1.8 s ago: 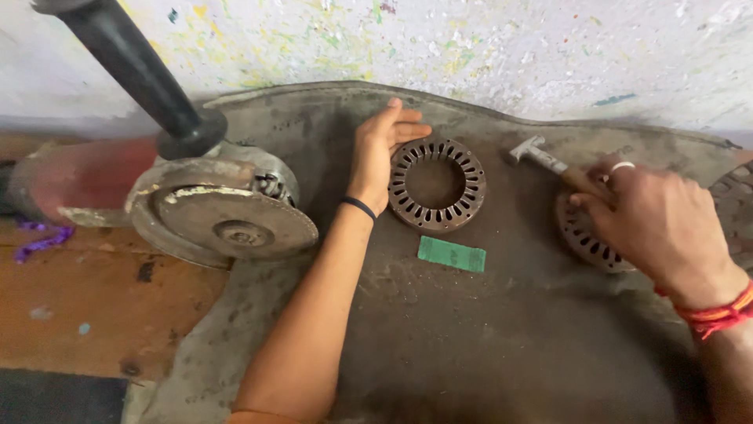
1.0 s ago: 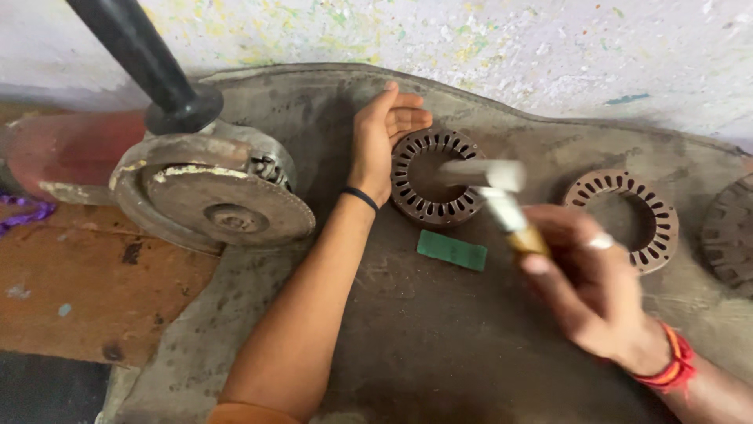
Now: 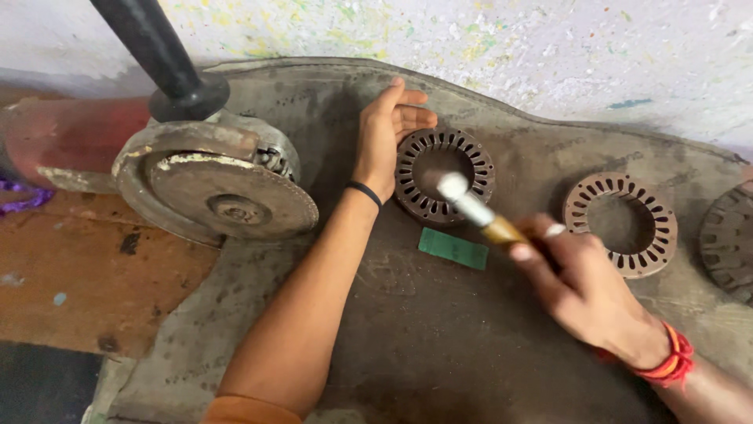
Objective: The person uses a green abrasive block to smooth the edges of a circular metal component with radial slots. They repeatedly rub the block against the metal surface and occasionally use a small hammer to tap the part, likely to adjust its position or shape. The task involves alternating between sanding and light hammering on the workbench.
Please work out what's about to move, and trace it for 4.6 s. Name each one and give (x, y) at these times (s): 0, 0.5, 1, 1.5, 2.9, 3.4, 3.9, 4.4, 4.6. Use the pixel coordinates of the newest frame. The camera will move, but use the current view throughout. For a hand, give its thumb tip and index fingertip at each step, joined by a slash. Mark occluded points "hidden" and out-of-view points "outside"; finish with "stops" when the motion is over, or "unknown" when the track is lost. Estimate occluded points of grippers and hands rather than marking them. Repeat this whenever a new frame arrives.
small wooden-handled hammer: (499, 228) (478, 235) (512, 221) (514, 210) (576, 180) stops
green abrasive strip: (453, 249) (453, 249) (453, 249) (453, 249) (440, 215) hidden hidden hidden hidden
dark slotted metal ring: (445, 175) (445, 175) (443, 174) (445, 172) (444, 182) (441, 186) (435, 185) (432, 186) (440, 183)
left hand: (395, 80)/(425, 100) (396, 79)/(425, 99) (434, 126)/(443, 110) (446, 132)/(449, 107) (431, 111)/(427, 101) (419, 92)/(417, 95) (420, 89)/(432, 108) (425, 89)/(437, 103) (431, 87)/(445, 96)
right hand: (510, 243)/(510, 233) (491, 257)/(499, 248) (531, 241)/(531, 243) (539, 230)/(545, 233) (456, 253)/(451, 217) (432, 300)/(424, 218) (409, 292)/(406, 204) (402, 320)/(407, 213) (398, 298)/(406, 197)

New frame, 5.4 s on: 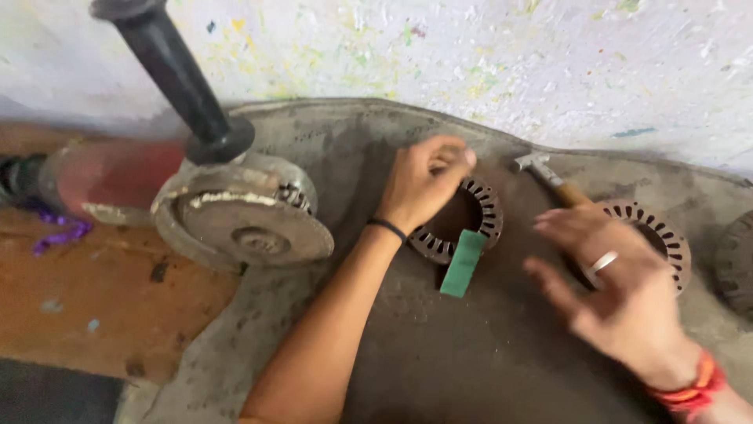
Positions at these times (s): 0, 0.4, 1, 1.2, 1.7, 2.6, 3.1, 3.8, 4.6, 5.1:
small wooden-handled hammer: (576, 200) (587, 205) (579, 199) (602, 156) (546, 285) (487, 290) (496, 281) (644, 271) (529, 253) (529, 258)
dark slotted metal ring: (454, 219) (454, 219) (454, 219) (454, 219) (454, 219) (454, 219) (454, 219) (461, 210) (452, 195) (454, 197)
left hand: (474, 155)/(464, 145) (482, 212)/(488, 198) (472, 138)/(471, 138) (409, 113)/(419, 119) (376, 109)/(397, 124) (373, 112)/(392, 127) (373, 112)/(394, 129) (475, 175)/(473, 146) (450, 164)/(430, 156) (446, 157)/(426, 157)
right hand: (541, 268)/(550, 229) (585, 232)/(604, 191) (600, 215)/(580, 195) (612, 243)/(647, 196) (540, 308)/(544, 285) (508, 342)/(519, 332) (511, 330)/(525, 320) (588, 279)/(588, 286) (530, 278)/(535, 265) (537, 280)/(532, 238)

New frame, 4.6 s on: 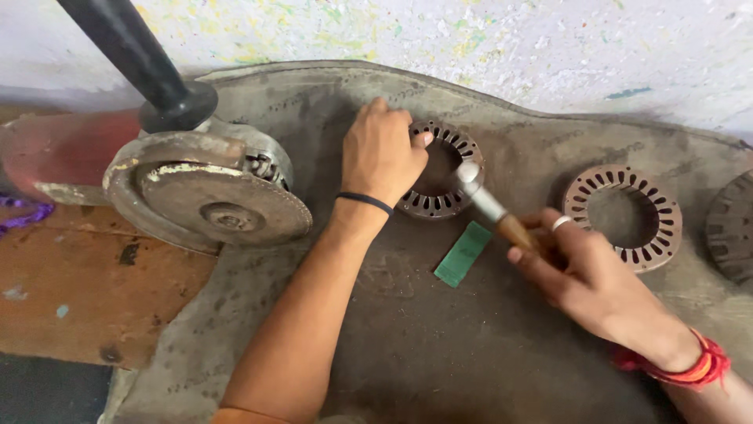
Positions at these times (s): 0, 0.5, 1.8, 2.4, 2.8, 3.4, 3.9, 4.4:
small wooden-handled hammer: (513, 230) (514, 234) (580, 207) stops
green abrasive strip: (462, 253) (462, 253) (457, 260) (443, 230) (432, 224) (434, 216) (456, 198) (458, 197)
dark slotted metal ring: (433, 170) (436, 172) (437, 185) stops
left hand: (429, 136)/(407, 128) (424, 129)/(404, 130) (446, 128)/(441, 127) (429, 109)/(426, 111) (430, 111)/(428, 117) (435, 111)/(431, 120) stops
right hand: (514, 257)/(519, 242) (522, 258)/(517, 213) (473, 288)/(455, 258) (476, 254)/(447, 225) (450, 291)/(432, 231) (441, 299)/(441, 215) (456, 279)/(458, 199) (445, 290)/(451, 200)

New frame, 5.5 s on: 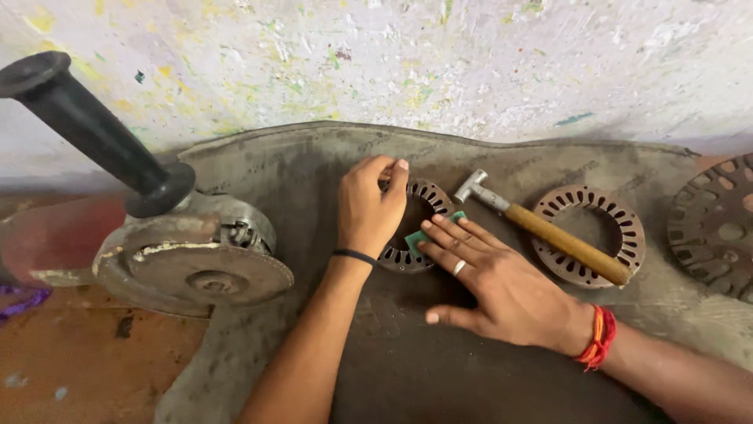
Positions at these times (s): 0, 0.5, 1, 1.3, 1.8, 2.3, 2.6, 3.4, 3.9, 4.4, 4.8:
green abrasive strip: (434, 233) (423, 258) (437, 233) (429, 244) (432, 234) (442, 227) (450, 220) (444, 231) (425, 250) (421, 265) (446, 226)
left hand: (402, 160)/(398, 166) (407, 165)/(405, 161) (420, 195)/(420, 171) (426, 207)/(421, 174) (410, 191)/(396, 170) (414, 177)/(404, 172) (407, 162)/(400, 171) stops
right hand: (429, 320)/(423, 238) (426, 353)/(407, 272) (429, 326)/(418, 256) (426, 320)/(420, 248) (423, 329)/(420, 238) (423, 311)/(430, 224) (428, 308)/(442, 217) (424, 317)/(440, 226) (419, 347)/(423, 244) (410, 372)/(412, 263) (424, 318)/(442, 220)

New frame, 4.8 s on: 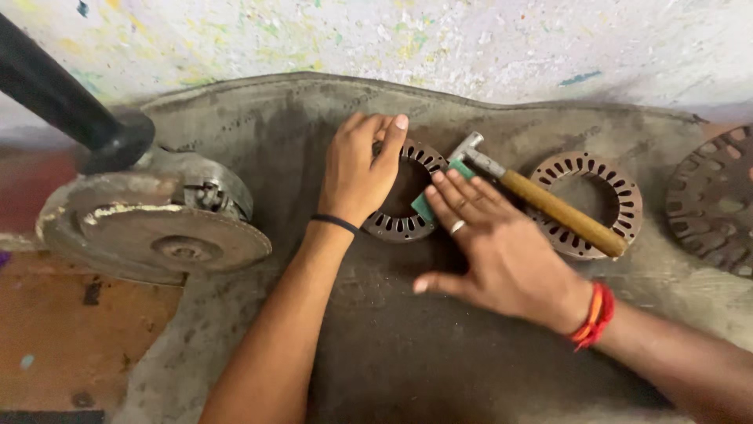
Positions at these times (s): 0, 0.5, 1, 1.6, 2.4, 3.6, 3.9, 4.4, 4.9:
small wooden-handled hammer: (539, 197) (539, 197) (539, 197) (539, 197) (539, 197) (528, 181) (525, 182) (525, 204) (567, 187)
green abrasive strip: (441, 191) (439, 190) (440, 190) (442, 190) (439, 194) (427, 273) stops
dark slotted metal ring: (404, 190) (403, 191) (403, 191) (403, 190) (402, 190) (410, 189) (407, 186) (404, 168) (396, 170)
left hand: (401, 120)/(393, 133) (401, 120)/(395, 132) (403, 119)/(395, 133) (404, 120)/(396, 132) (405, 120)/(395, 133) (406, 126)/(400, 121) (415, 149)/(405, 117) (401, 135)/(384, 110) (380, 115)/(377, 114)
right hand: (415, 287)/(438, 183) (420, 280)/(434, 183) (421, 275)/(436, 179) (419, 285)/(440, 183) (414, 294)/(436, 184) (499, 191)/(512, 167) (513, 195)/(551, 186) (511, 198)/(504, 177) (530, 202)/(531, 148)

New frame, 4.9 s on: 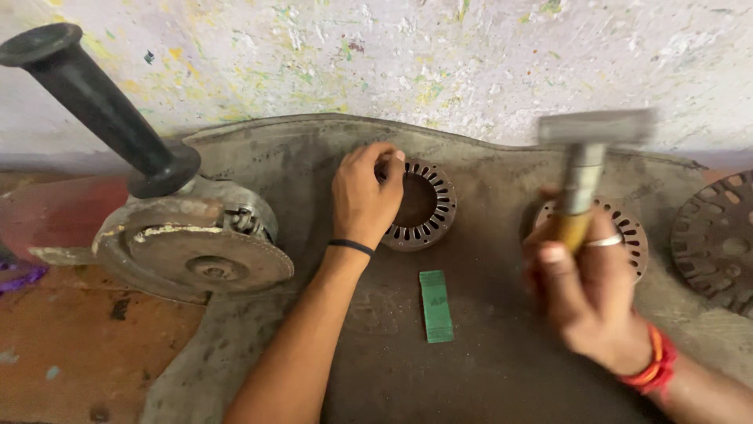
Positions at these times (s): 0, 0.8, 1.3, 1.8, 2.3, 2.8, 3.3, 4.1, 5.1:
small wooden-handled hammer: (571, 226) (454, 269) (550, 255) (511, 259) (524, 263) (591, 298) (574, 246) (494, 231) (501, 273)
left hand: (397, 153)/(394, 152) (371, 140)/(380, 145) (394, 143)/(388, 144) (394, 141)/(395, 143) (396, 141)/(397, 146) (412, 151)/(409, 147) (405, 145)/(406, 146) (383, 142)/(391, 140) (344, 131)/(384, 137)
right hand: (535, 239)/(536, 190) (455, 297)/(473, 306) (513, 277)/(516, 281) (492, 288)/(515, 294) (498, 290)/(508, 294) (527, 280)/(525, 300) (533, 254)/(535, 241) (487, 260)/(483, 220) (485, 299)/(489, 296)

